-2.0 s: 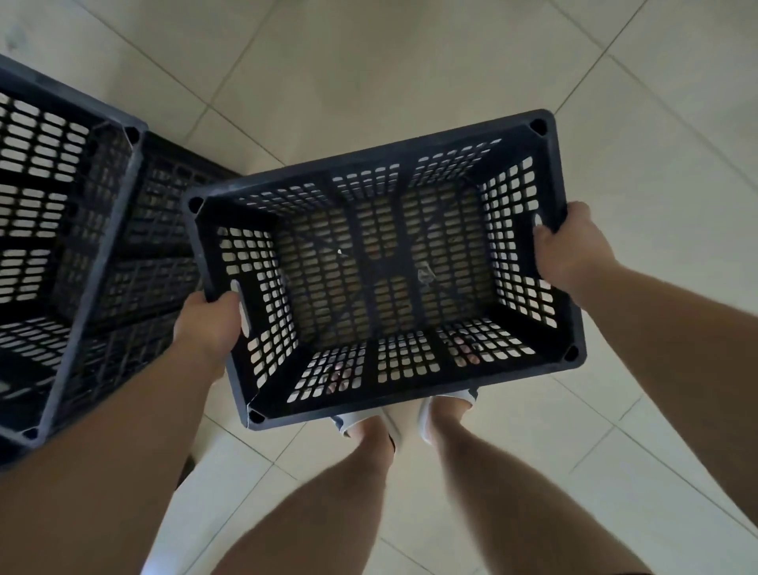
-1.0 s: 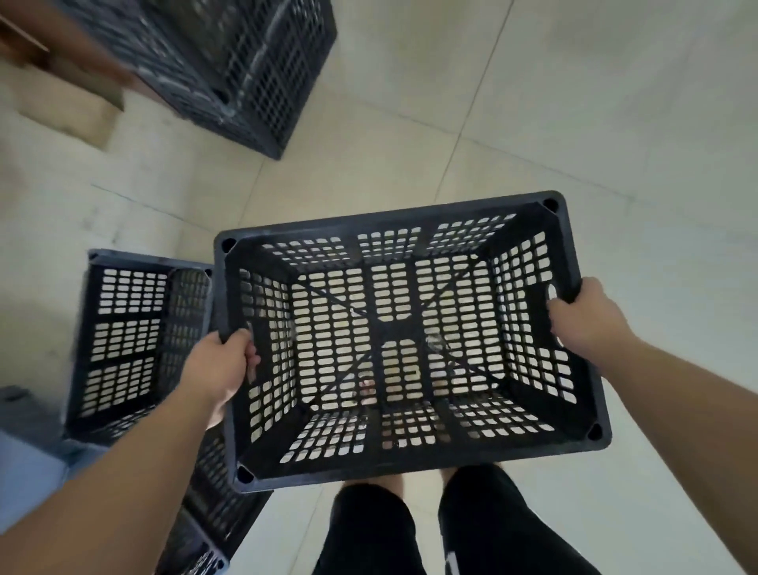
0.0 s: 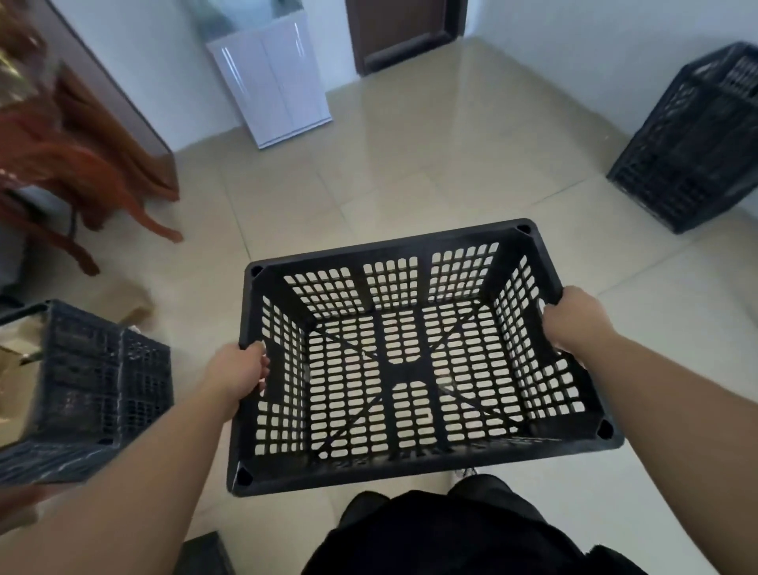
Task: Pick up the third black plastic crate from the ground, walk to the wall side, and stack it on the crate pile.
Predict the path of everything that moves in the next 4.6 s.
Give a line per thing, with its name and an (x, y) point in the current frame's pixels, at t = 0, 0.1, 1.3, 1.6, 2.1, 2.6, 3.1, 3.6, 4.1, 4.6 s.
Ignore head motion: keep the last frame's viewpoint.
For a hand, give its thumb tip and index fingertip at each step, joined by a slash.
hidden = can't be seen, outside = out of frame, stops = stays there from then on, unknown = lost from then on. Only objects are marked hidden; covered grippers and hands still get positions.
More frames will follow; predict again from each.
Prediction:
black plastic crate: (412, 365) (450, 346) (658, 111) (714, 73) (738, 19) outside outside outside outside outside
left hand: (261, 345)/(269, 359) (295, 318)/(303, 333) (558, 69)/(555, 80) (601, 40)/(597, 53) (639, 3)/(635, 15) outside outside outside outside outside
right hand: (553, 306)/(561, 304) (597, 294)/(603, 294) outside outside outside outside outside outside outside outside

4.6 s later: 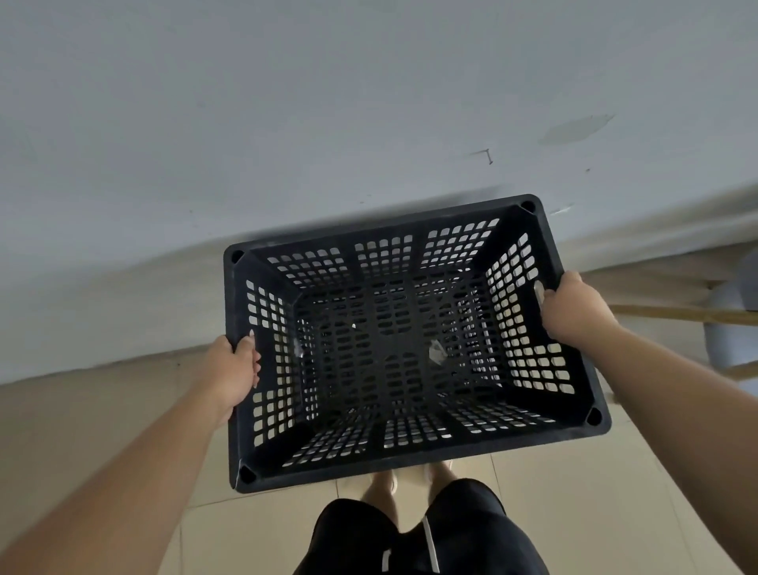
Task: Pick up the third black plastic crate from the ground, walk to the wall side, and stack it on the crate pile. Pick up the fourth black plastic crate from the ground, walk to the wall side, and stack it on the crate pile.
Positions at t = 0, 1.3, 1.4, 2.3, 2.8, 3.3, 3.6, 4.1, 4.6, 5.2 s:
black plastic crate: (403, 344) (392, 360) (391, 361) (413, 415) (413, 415) (413, 415) (413, 415) hidden hidden hidden
left hand: (246, 335)/(253, 352) (237, 354)/(242, 362) (236, 352)/(242, 361) (329, 354)/(318, 314) (464, 409)/(467, 357) outside outside outside unknown
right hand: (552, 295)/(563, 297) (539, 301)/(551, 314) (537, 301)/(551, 316) (552, 381)/(577, 319) (605, 532)/(640, 480) outside outside outside unknown

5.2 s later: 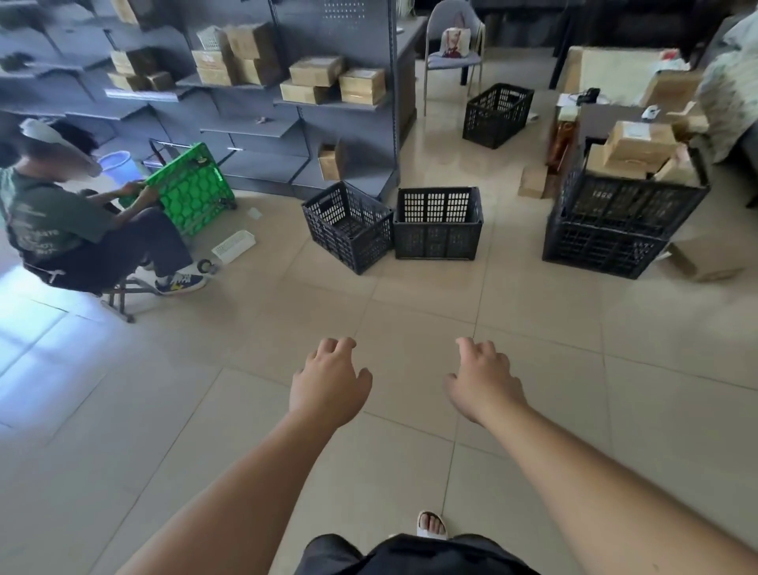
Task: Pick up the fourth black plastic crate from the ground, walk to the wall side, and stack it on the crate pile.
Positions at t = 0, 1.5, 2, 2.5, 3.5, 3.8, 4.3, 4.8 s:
left hand: (364, 365)/(353, 341) (422, 132)/(414, 133) (420, 115)/(414, 119) (427, 119)/(421, 124) (412, 182)/(406, 186) (405, 195)/(398, 197) (399, 205)/(392, 205) (410, 202)/(412, 204)
right hand: (451, 367)/(461, 344) (492, 136)/(499, 135) (479, 116)/(487, 118) (478, 119)/(486, 123) (469, 183)/(477, 187) (471, 201)/(479, 202) (476, 207)/(479, 210) (490, 210)/(493, 212)

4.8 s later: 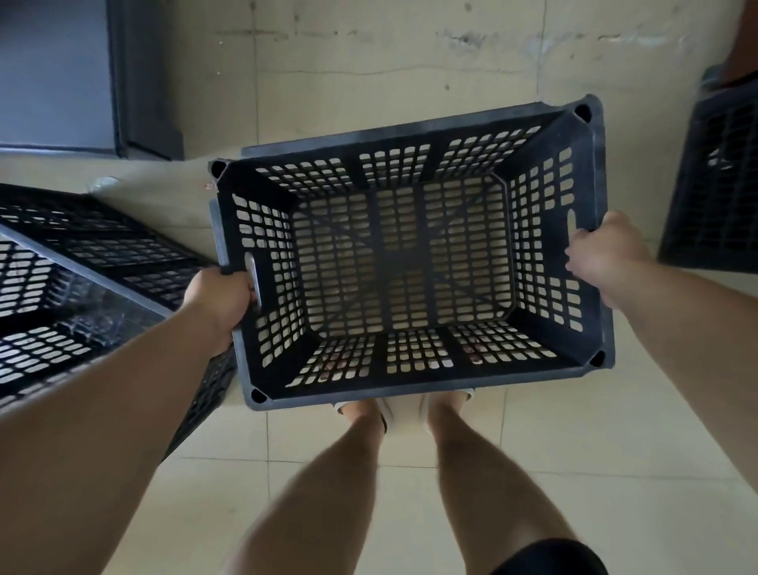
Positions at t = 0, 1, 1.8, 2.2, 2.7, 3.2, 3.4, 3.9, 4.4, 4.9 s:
black plastic crate with notched corners: (405, 258) (398, 440) hidden hidden hidden outside outside outside outside outside

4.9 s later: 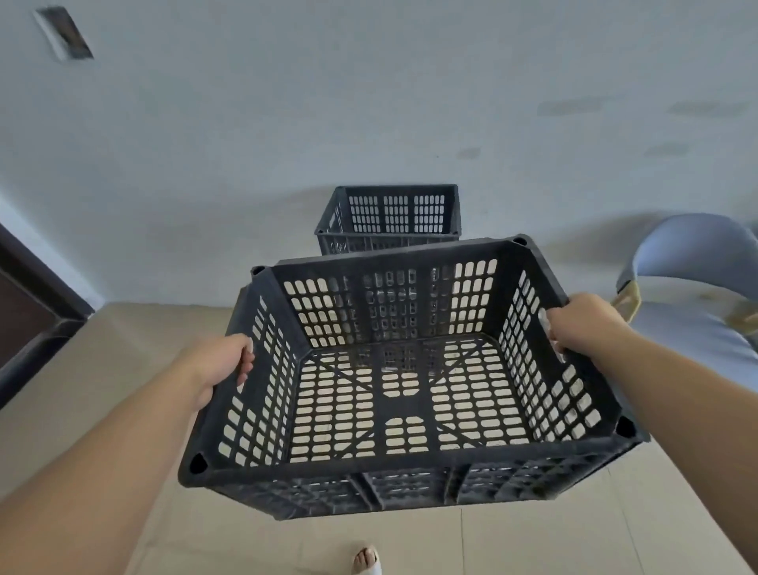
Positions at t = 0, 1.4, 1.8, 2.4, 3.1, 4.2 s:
black plastic crate with notched corners: (405, 382) (364, 124) (373, 122) (379, 126) (376, 132) (380, 134)
left hand: (246, 355)/(247, 364) (300, 122)/(304, 130) (312, 117)/(317, 126) (317, 119)/(323, 132) (314, 120)/(319, 136) (317, 121)/(313, 135)
right hand: (557, 320)/(556, 336) (456, 122)/(452, 131) (459, 122)/(460, 129) (463, 135)/(461, 132) (459, 138)/(458, 140) (463, 131)/(466, 133)

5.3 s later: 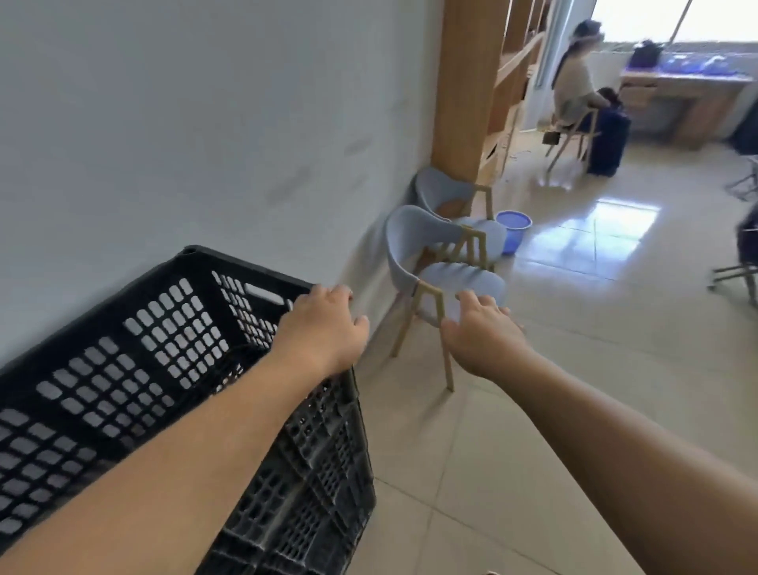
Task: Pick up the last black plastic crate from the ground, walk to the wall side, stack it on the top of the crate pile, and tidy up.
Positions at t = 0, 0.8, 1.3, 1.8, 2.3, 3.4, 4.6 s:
left hand: (364, 313)/(348, 294) outside outside outside outside outside outside
right hand: (451, 316)/(459, 299) outside outside outside outside outside outside

